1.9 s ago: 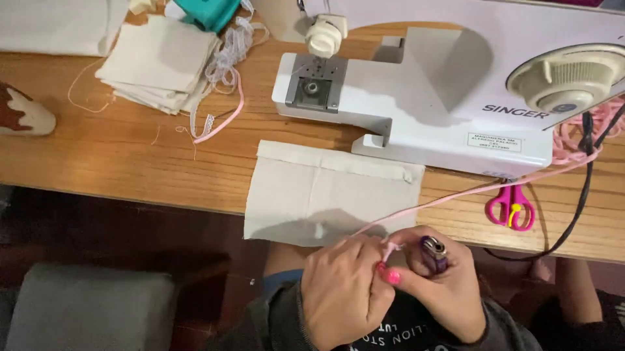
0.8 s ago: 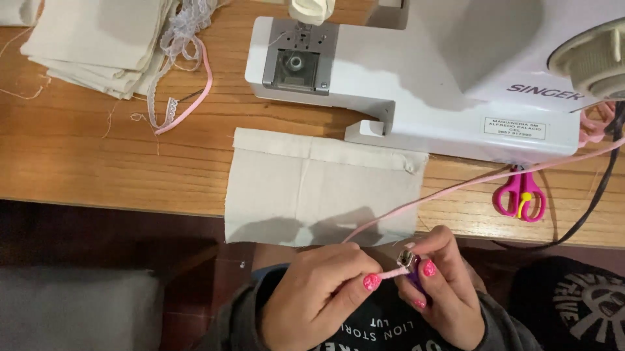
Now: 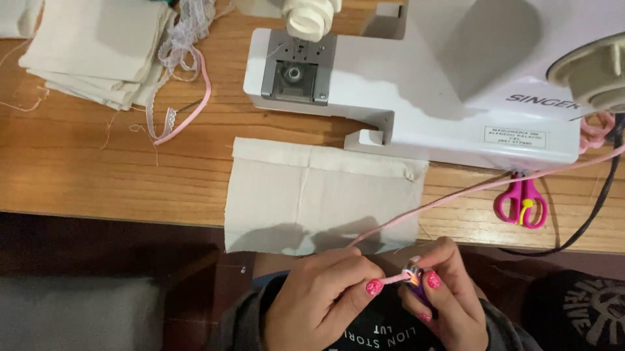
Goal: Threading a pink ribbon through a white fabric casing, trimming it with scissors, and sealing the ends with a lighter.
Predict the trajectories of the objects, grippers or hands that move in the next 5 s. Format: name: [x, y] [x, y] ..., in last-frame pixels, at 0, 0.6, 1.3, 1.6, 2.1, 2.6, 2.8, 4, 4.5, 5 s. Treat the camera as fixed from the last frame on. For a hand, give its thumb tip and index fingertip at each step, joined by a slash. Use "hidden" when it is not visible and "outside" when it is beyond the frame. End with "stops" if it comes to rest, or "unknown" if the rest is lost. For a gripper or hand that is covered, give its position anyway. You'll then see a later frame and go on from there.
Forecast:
purple lighter: [419, 288] [415, 287] [441, 283] [470, 323] [495, 326] [545, 296] [536, 291] [420, 110] [363, 72] [431, 52]
long pink ribbon: [471, 190] [471, 193] [461, 206] [478, 205] [479, 201] [452, 215] [441, 217] [526, 191] [533, 185] [417, 216]
left hand: [376, 282]/[378, 290] [376, 283]/[379, 288] [366, 290]/[376, 292] [372, 303]/[401, 305] [377, 301]/[399, 302] [378, 295]/[394, 294] [373, 295]/[392, 292] [374, 292]/[393, 291] [358, 289]/[378, 292] [363, 266]/[369, 262]
right hand: [428, 279]/[418, 271] [426, 281]/[414, 274] [410, 303]/[426, 303] [392, 321]/[441, 330] [423, 332]/[467, 328] [494, 296]/[489, 305] [465, 285]/[505, 295] [421, 124]/[443, 91] [358, 113]/[349, 84] [396, 260]/[365, 238]

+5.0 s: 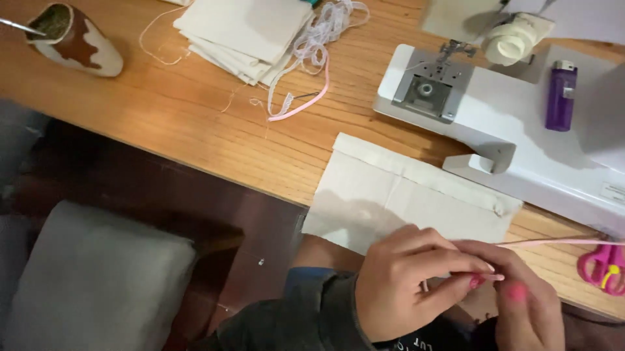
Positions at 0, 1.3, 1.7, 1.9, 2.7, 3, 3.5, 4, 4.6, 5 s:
long pink ribbon: [542, 242] [555, 239] [553, 236] [567, 234] [599, 244] [608, 245] [622, 244] outside [623, 244] outside
dark bobby pin: [306, 96] hidden [322, 76] [472, 238] [521, 289] [519, 291] [532, 273] [528, 288] [522, 295] [507, 289]
left hand: [477, 273]/[487, 270] [293, 77]/[301, 70] [320, 73]/[321, 66] [462, 239]/[456, 227] [511, 295]/[499, 285] [518, 305]/[512, 290] [519, 306]/[541, 301] [512, 312]/[528, 311] [488, 300]/[497, 298] [488, 296]/[492, 276]
right hand: [509, 277]/[455, 253] [549, 350]/[537, 334] [561, 316]/[551, 301] [522, 301]/[531, 297] [491, 301]/[487, 290] [504, 298]/[500, 294] [512, 295]/[494, 297] [508, 304]/[476, 276] [497, 305]/[483, 305] [489, 297]/[495, 305]

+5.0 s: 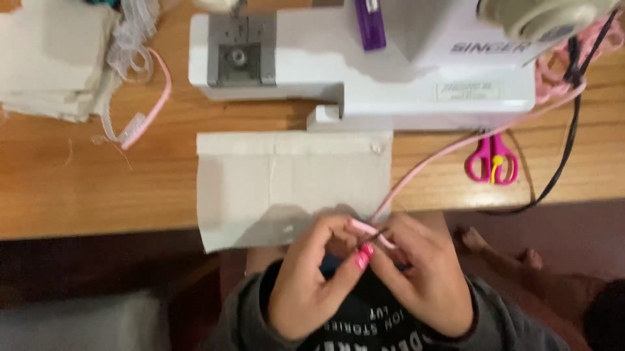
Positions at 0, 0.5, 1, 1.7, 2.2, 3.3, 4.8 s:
long pink ribbon: [459, 145] [450, 153] [446, 155] [446, 155] [448, 154] [475, 140] [446, 145]
white fabric piece with sewn casing: [293, 185] [293, 185] [293, 185] [293, 185] [293, 185] [283, 180] [277, 182]
dark bobby pin: [372, 238] [354, 246] [367, 241] [372, 241] [370, 246] [426, 161] [390, 163]
left hand: [358, 251]/[358, 230] [353, 257]/[334, 246] [354, 255]/[332, 249] [359, 259]/[344, 250] [359, 247]/[353, 234] [357, 163]/[369, 141] [360, 153]/[371, 153]
right hand: [369, 249]/[378, 253] [381, 254]/[373, 250] [386, 262]/[376, 270] [378, 251]/[372, 234] [379, 254]/[364, 237] [459, 180]/[447, 168] [404, 164]/[400, 161]

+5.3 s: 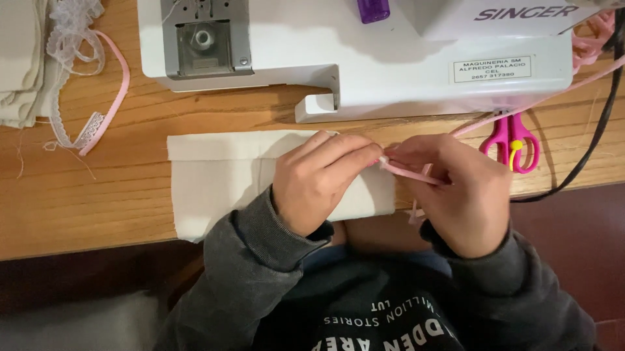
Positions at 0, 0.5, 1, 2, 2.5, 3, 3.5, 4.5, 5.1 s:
long pink ribbon: [467, 129] [468, 127] [493, 125] [544, 133] [544, 135] [544, 138] [498, 124] [505, 122] [517, 134]
white fabric piece with sewn casing: [264, 183] [262, 183] [268, 183] [386, 191] [377, 198] [368, 205] [318, 192] [331, 195] [335, 198]
left hand: [363, 146]/[377, 150] [369, 152]/[380, 155] [366, 160]/[379, 149] unknown
right hand: [395, 162]/[401, 153] [404, 172]/[393, 161] [380, 164]/[373, 140] [422, 178]/[390, 159] unknown

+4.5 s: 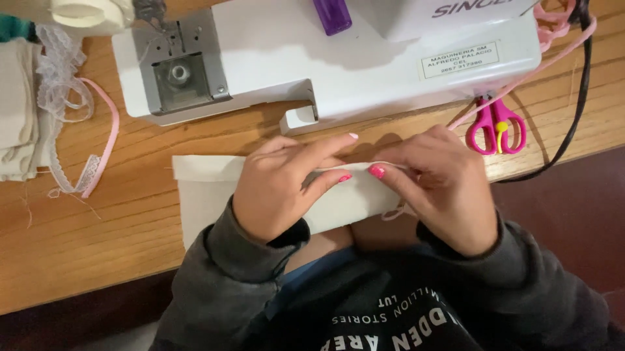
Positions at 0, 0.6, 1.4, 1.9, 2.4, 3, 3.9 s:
long pink ribbon: [474, 112] [486, 122] [466, 120] [461, 136] [453, 134] [457, 138] [478, 135]
white fabric piece with sewn casing: [322, 203] [330, 208] [300, 226] [285, 236] [285, 231] [295, 221] [303, 216]
left hand: [347, 174]/[348, 140] [333, 178]/[344, 164] unknown
right hand: [375, 171]/[375, 165] [406, 167]/[406, 161] [384, 173]/[373, 170] [394, 173]/[384, 165] [361, 177]/[358, 178] [396, 178]/[383, 167] [480, 159]/[484, 154]

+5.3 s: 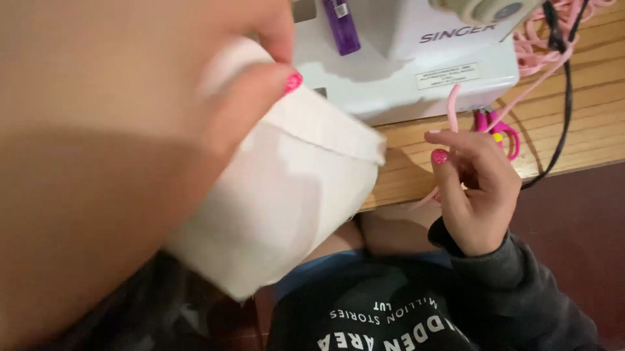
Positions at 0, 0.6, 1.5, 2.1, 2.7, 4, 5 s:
long pink ribbon: [498, 119] [503, 128] [498, 123] [466, 151] [462, 151] [467, 144] [457, 153]
dark bobby pin: hidden [356, 141] [362, 173] [367, 203] [370, 210] hidden [380, 245]
right hand: [445, 152]/[430, 141] [472, 165]/[457, 160] [449, 188]/[445, 158] [383, 227]/[383, 220] [375, 228]/[385, 230] [388, 228]/[393, 238] [383, 264]/[386, 274]

